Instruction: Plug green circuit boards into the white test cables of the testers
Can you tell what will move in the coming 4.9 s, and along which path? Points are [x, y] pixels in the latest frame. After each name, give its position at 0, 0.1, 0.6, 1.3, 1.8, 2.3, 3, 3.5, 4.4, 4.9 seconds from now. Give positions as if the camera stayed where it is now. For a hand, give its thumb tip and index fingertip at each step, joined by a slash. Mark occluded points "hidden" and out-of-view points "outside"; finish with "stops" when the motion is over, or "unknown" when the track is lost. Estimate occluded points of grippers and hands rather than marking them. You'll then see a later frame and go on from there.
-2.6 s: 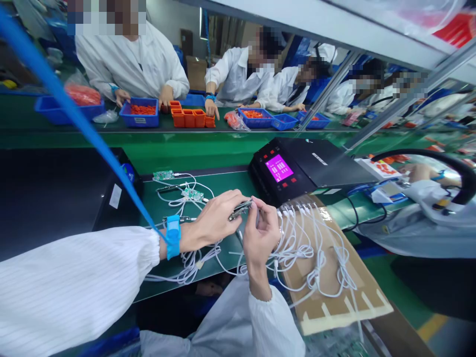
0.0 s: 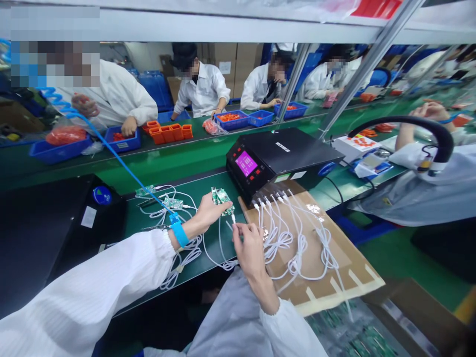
bunch of green circuit boards: [220, 198] [219, 199] [219, 201] [216, 201] [218, 202] [216, 201] [217, 201] [216, 201] [219, 205] [228, 219]
green circuit board: [229, 209] [228, 210] [227, 213] [226, 213] [227, 214] [226, 213] [226, 214] [225, 215] [224, 211] [235, 222]
white test cable: [235, 226] [234, 226] [231, 229] [227, 227] [227, 228] [227, 228] [227, 228] [227, 228] [221, 236] [223, 253]
left hand: [234, 203]/[229, 200] [233, 203]/[229, 201] [234, 206]/[228, 203] [233, 208]/[225, 206] [233, 209]/[226, 207] [232, 207]/[224, 206] [232, 208]/[225, 207] [233, 210]/[222, 210] [229, 215]/[225, 204] [238, 227]/[236, 215]
right hand: [236, 226]/[232, 227] [236, 226]/[232, 228] [236, 232]/[232, 231] [234, 232]/[232, 231] [235, 233]/[232, 231] [235, 233]/[232, 231] [235, 234]/[232, 231] [235, 234]/[232, 231] [244, 236]/[239, 226] [242, 228]/[238, 220]

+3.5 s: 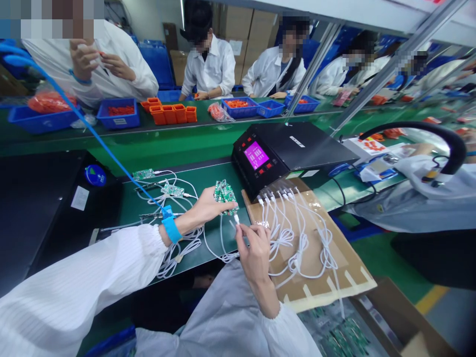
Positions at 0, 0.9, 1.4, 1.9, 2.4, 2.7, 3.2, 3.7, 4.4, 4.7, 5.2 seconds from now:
bunch of green circuit boards: [223, 192] [225, 197] [234, 212] [232, 210] [234, 215] [234, 215] [231, 212] [233, 215] [213, 209] [215, 211] [225, 220]
green circuit board: [232, 208] [231, 204] [242, 217] [244, 230] [245, 235] [245, 236] [241, 233] [244, 237] [235, 201] stops
white test cable: [237, 224] [232, 233] [235, 251] [238, 255] [240, 259] [240, 259] [235, 254] [238, 259] [227, 228] [227, 231] hidden
white test cable: hidden hidden hidden hidden hidden hidden hidden hidden hidden [241, 244] [250, 252]
left hand: [241, 204]/[228, 202] [235, 209]/[232, 197] [244, 222]/[243, 209] [251, 209]/[246, 217] [255, 221]/[243, 230] [256, 224]/[245, 230] [252, 220]/[244, 223] [257, 229]/[241, 233] [219, 201]/[218, 203] [228, 207]/[222, 208] [242, 223]/[231, 221]
right hand: [239, 229]/[236, 225] [250, 231]/[245, 221] [250, 223]/[246, 215] [257, 223]/[256, 216] [259, 225]/[255, 222] [259, 227]/[255, 223] [255, 225]/[250, 219] [254, 227]/[250, 225] [246, 194]/[244, 197] [243, 241]/[247, 242] [252, 254]/[249, 253]

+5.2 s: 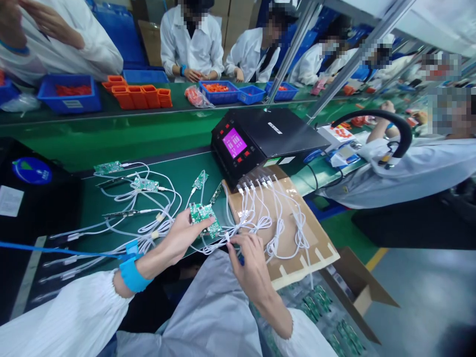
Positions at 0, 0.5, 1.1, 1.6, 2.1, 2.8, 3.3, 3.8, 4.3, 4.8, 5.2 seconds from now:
bunch of green circuit boards: [201, 213] [198, 210] [198, 211] [196, 213] [196, 212] [214, 221] [219, 220] [217, 220] [217, 221] [215, 221] [220, 219]
green circuit board: [213, 228] [215, 223] [212, 225] [211, 226] [210, 226] [225, 225] [231, 228] [230, 228] [232, 230] [232, 232] [236, 233]
white test cable: [228, 243] [224, 240] [221, 239] [219, 239] [220, 243] [232, 252] [232, 253] [231, 253] [232, 254] [233, 255] [237, 257]
left hand: [219, 215]/[209, 213] [218, 211]/[209, 211] [217, 214]/[205, 213] [215, 216]/[204, 214] [216, 211]/[208, 208] [225, 203]/[230, 219] [237, 210]/[232, 226] [238, 212]/[234, 226] [235, 213]/[233, 227] [236, 216]/[233, 226] [241, 214]/[236, 227]
right hand: [230, 245]/[227, 244] [228, 245]/[225, 245] [225, 243]/[222, 242] [224, 243]/[220, 242] [245, 263]/[232, 255] [245, 220]/[240, 213] [244, 220]/[239, 215] [242, 220]/[237, 217] stops

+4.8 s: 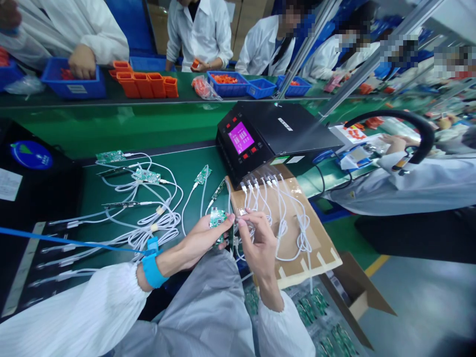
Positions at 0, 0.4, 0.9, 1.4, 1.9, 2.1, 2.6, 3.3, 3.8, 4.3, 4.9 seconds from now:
bunch of green circuit boards: [217, 218] [222, 217] [221, 217] [219, 215] [223, 215] [215, 209] [209, 212] [226, 211] stops
green circuit board: [234, 231] [238, 232] [235, 235] [233, 234] [235, 232] [229, 223] [228, 206] stops
white test cable: [234, 255] [238, 257] [235, 257] [233, 255] [231, 252] [228, 247] [223, 234] hidden hidden hidden hidden
left hand: [239, 214]/[235, 225] [245, 213]/[238, 225] [247, 217]/[237, 225] [242, 212]/[238, 221] [248, 213]/[240, 222] [238, 205]/[228, 213] [218, 205]/[217, 204] [235, 212]/[239, 211] [234, 212]/[238, 212] [239, 213]/[236, 209] [238, 207]/[230, 203]
right hand: [241, 221]/[237, 220] [245, 221]/[240, 219] [242, 224]/[238, 220] [243, 225]/[240, 220] [246, 225]/[241, 221] [242, 218]/[237, 215] [235, 236]/[237, 239] [238, 248]/[238, 254] [236, 250]/[236, 256] [237, 248]/[236, 253] [240, 243]/[239, 249]

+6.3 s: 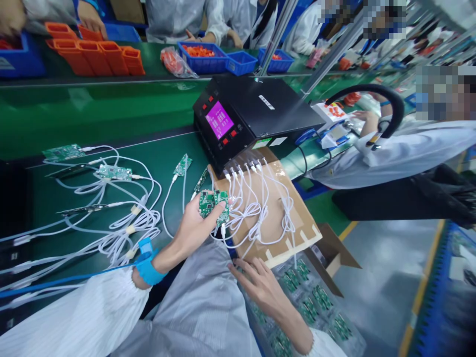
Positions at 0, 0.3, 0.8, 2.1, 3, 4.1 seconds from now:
bunch of green circuit boards: [208, 204] [218, 215] [220, 211] [221, 216] [228, 214] [224, 216]
green circuit board: [222, 208] [229, 216] [233, 227] [233, 232] [239, 234] [237, 233]
white test cable: [225, 238] [228, 244] [226, 248] [227, 253] [234, 255] [229, 255]
left hand: [228, 202]/[222, 197] [234, 197]/[231, 211] [241, 206]/[234, 216] [242, 212]/[235, 215] [251, 214]/[240, 218] [247, 212]/[237, 222]
right hand: [243, 275]/[229, 268] [251, 236]/[247, 220] [247, 218]/[242, 205] [245, 222]/[241, 217] stops

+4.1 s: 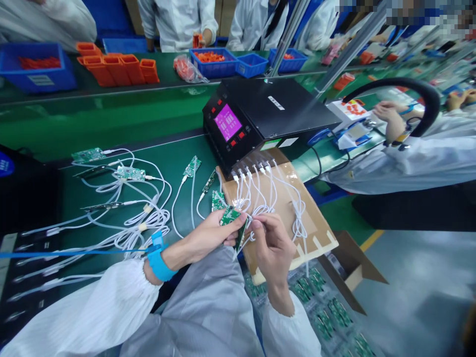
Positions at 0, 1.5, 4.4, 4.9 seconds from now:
bunch of green circuit boards: [230, 216] [215, 208] hidden hidden
green circuit board: [242, 234] [232, 206] stops
white test cable: [235, 256] [224, 233] hidden hidden
left hand: [253, 213]/[243, 224] [223, 192]/[230, 193] unknown
right hand: [255, 222]/[252, 219] [258, 206]/[256, 201] unknown

